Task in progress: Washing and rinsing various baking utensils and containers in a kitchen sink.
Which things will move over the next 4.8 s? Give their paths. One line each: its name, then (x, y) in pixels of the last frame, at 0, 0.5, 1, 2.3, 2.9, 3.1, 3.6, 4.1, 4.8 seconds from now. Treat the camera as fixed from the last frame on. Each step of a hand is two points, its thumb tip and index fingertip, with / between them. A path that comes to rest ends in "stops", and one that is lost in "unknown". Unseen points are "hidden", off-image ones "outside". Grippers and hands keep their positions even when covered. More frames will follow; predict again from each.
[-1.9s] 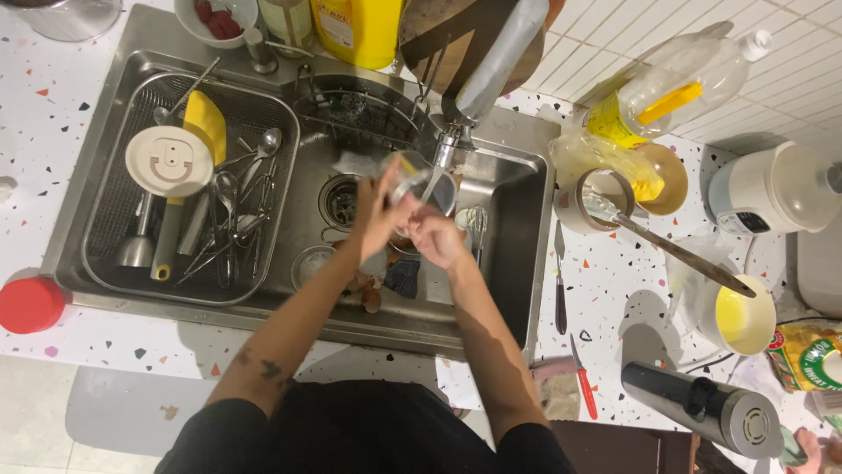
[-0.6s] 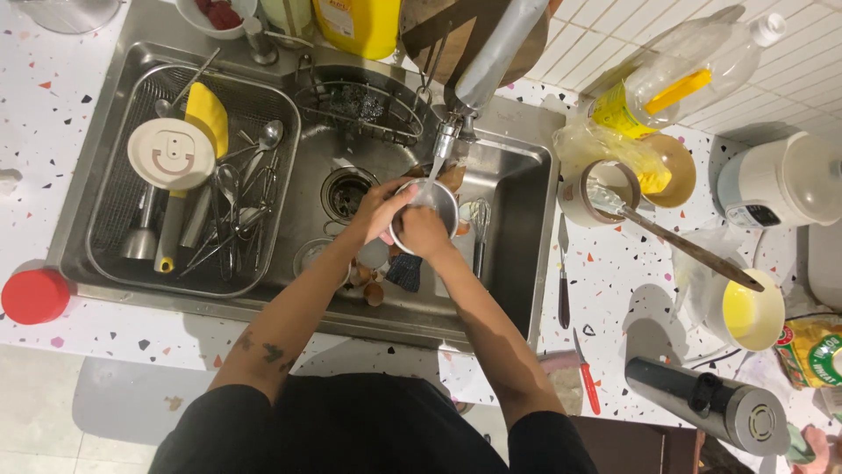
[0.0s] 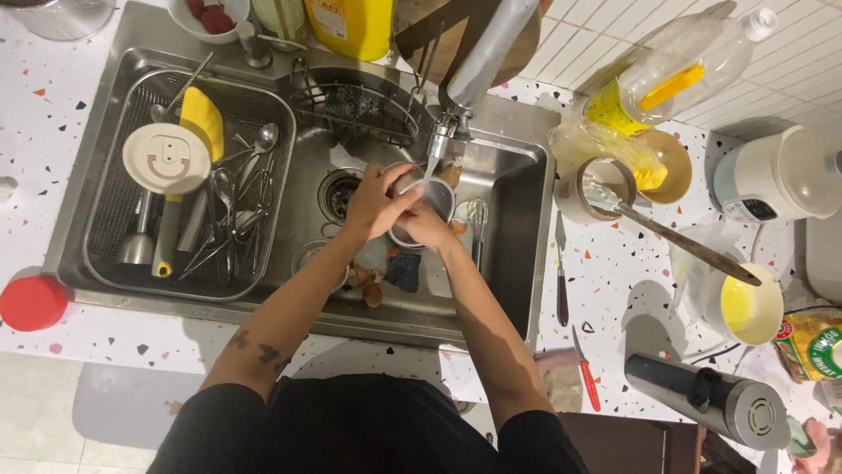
large stainless steel cup: (421, 207) (423, 213) (420, 213) (419, 188) (416, 179) (412, 182) (422, 183) (423, 196) (425, 203)
left hand: (420, 191)/(409, 166) (435, 203)/(418, 178) (435, 203)/(415, 179) (430, 195)/(420, 160) (380, 145)/(389, 166) (380, 143)/(386, 173) (412, 177)/(396, 145) (399, 174)/(401, 163) (407, 177)/(405, 172)
right hand: (392, 218)/(386, 215) (410, 234)/(400, 216) (415, 218)/(413, 205) (437, 191)/(425, 171) (390, 232)/(390, 210) (401, 229)/(388, 199) (413, 201)/(409, 182) (401, 203)/(411, 195) (418, 209)/(422, 206)

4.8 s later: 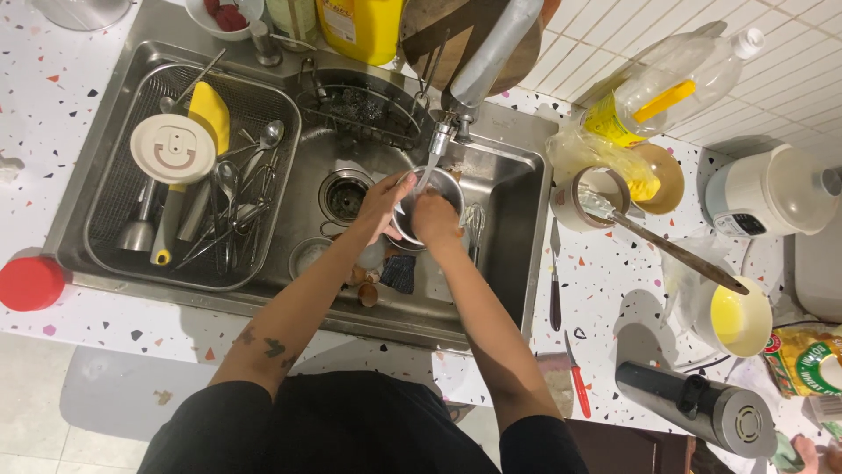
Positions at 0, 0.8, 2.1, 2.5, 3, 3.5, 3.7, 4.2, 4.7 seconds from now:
large stainless steel cup: (426, 204) (425, 196) (399, 200) (402, 198) (418, 210) (416, 195) (360, 182) (354, 194) (484, 273)
small stainless steel cup: (312, 259) (312, 259) (312, 259) (312, 259) (312, 266) (336, 241) (399, 225) (395, 205) (386, 209)
left hand: (410, 176)/(408, 173) (411, 170)/(416, 157) (403, 180)/(394, 167) (361, 160)/(367, 184) (307, 267)/(288, 248) (347, 247)/(345, 227) (397, 234)/(387, 227) (403, 211)/(396, 208) (406, 196)/(403, 203)
right hand: (420, 210)/(423, 208) (404, 211)/(399, 206) (414, 225)/(401, 214) (398, 227)/(401, 217) (452, 191)/(433, 190) (398, 192)/(405, 199) (342, 200)/(348, 199) (364, 218)/(364, 217) (488, 290)/(469, 292)

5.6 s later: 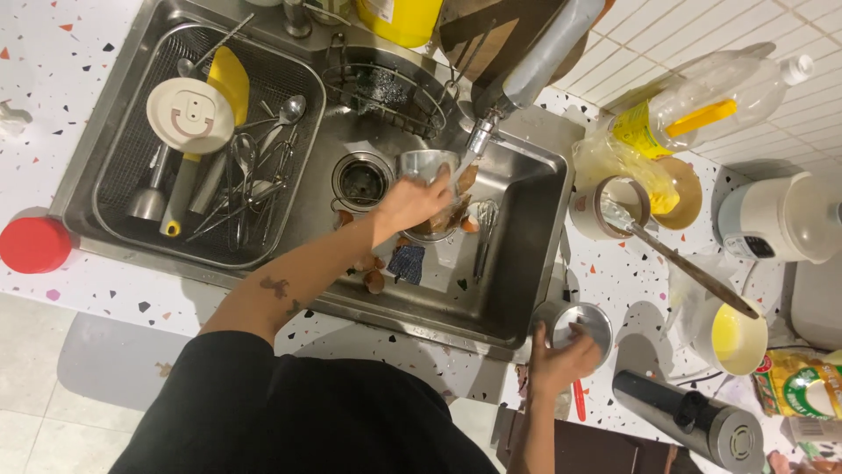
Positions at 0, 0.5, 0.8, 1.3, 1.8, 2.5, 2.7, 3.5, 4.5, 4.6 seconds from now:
small stainless steel cup: (429, 178) (404, 188) (384, 181) (380, 176) (383, 169) (433, 193) (429, 200) (428, 184) (436, 202) (437, 201)
steel wool scrubber: (384, 86) (384, 86) (384, 86) (368, 95) (435, 207) (404, 234) (425, 224) (422, 208) (422, 196) (420, 194)
left hand: (430, 189)/(434, 182) (404, 199)/(399, 186) (377, 199)/(361, 154) (377, 199)/(376, 156) (388, 180)/(371, 151) (423, 199)/(427, 170) (413, 195)/(420, 166) (394, 208)/(416, 159) (407, 209)/(412, 168) (405, 206)/(413, 165)
right hand: (547, 328)/(571, 328) (440, 195)/(439, 189) (410, 123)/(402, 108) (388, 102)/(364, 88) (423, 201)/(434, 196) (393, 240)/(397, 227) (415, 240)/(412, 220) (413, 220)/(406, 213) (427, 195)/(430, 183) (419, 200)/(428, 183)

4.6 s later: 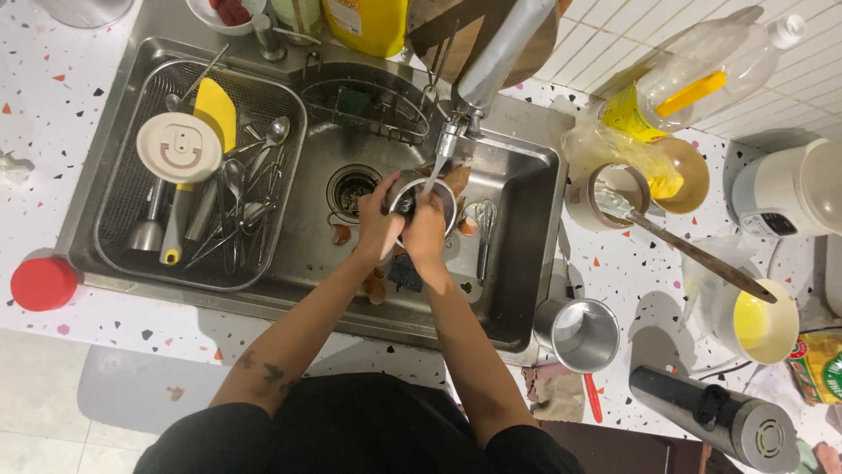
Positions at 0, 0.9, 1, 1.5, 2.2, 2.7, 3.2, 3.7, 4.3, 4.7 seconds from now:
small stainless steel cup: (422, 209) (413, 209) (412, 211) (418, 209) (422, 209) (427, 190) (426, 203) (435, 211) (430, 199) (448, 190)
steel wool scrubber: (412, 204) (399, 227) (398, 231) (391, 236) hidden hidden (395, 234) (411, 223) (431, 208) (446, 197)
left hand: (396, 217)/(400, 176) (398, 203)/(389, 178) (401, 195)/(389, 174) (413, 188)/(405, 171) (408, 201)/(422, 163) (402, 194)/(421, 153) (415, 180)/(421, 162) (442, 196)/(446, 168) (435, 218)/(422, 172) (447, 215)/(425, 164)
right hand: (412, 210)/(419, 192) (392, 254)/(389, 219) (388, 253)/(398, 203) (398, 246)/(389, 232) (422, 226)/(417, 214) (424, 217)/(421, 203) (398, 241)/(394, 219) (436, 198)/(441, 183) (462, 183)/(437, 178) (458, 179)/(443, 178)

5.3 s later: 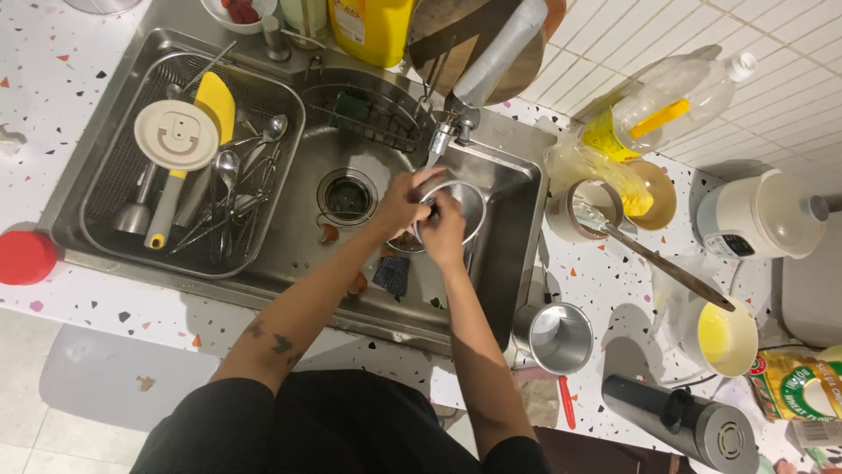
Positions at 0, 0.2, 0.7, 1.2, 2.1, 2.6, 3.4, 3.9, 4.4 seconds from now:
small stainless steel cup: (449, 209) (435, 206) (429, 194) (428, 194) (426, 192) (423, 193) (425, 183) (405, 206) (405, 190)
steel wool scrubber: (434, 213) (410, 225) (418, 190) (409, 212) (419, 183) (427, 189) (412, 203) (401, 213) (392, 217)
left hand: (422, 215)/(439, 169) (411, 196)/(417, 162) (404, 189)/(414, 160) (404, 191)/(417, 161) (399, 191)/(410, 157) (399, 190)/(412, 156) (418, 174)/(417, 152) (416, 193)/(410, 168) (389, 185)/(392, 157)
right hand: (423, 215)/(429, 189) (416, 230)/(406, 209) (415, 209)/(422, 178) (421, 208)/(412, 194) (410, 199)/(405, 181) (397, 208)/(406, 203) (407, 221)/(402, 199) (413, 243)/(394, 222) (388, 225)/(391, 217)

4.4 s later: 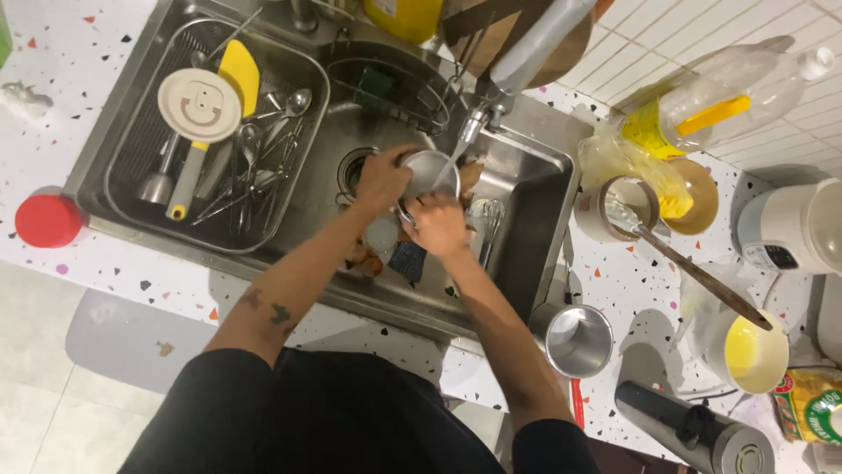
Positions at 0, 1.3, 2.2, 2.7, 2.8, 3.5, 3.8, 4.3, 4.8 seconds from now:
small stainless steel cup: (428, 183) (454, 197) (449, 201) (456, 202) (453, 201) (447, 200) (452, 199) (455, 200) (445, 199)
steel wool scrubber: (413, 211) (405, 102) stops
left hand: (411, 177)/(416, 146) (450, 170)/(451, 151) (435, 177)/(438, 168) (440, 174)/(442, 171) (437, 173)/(440, 173) (446, 184)/(435, 166) (443, 174)/(439, 163) (451, 172)/(447, 158) (457, 186)/(450, 165)
right hand: (408, 218)/(412, 210) (503, 188)/(484, 178) (421, 203)/(425, 198) (432, 207)/(436, 203) (431, 210)/(435, 204) (416, 210)/(422, 205) (427, 190)/(427, 185) (427, 202)/(420, 191) (432, 214)/(435, 212)

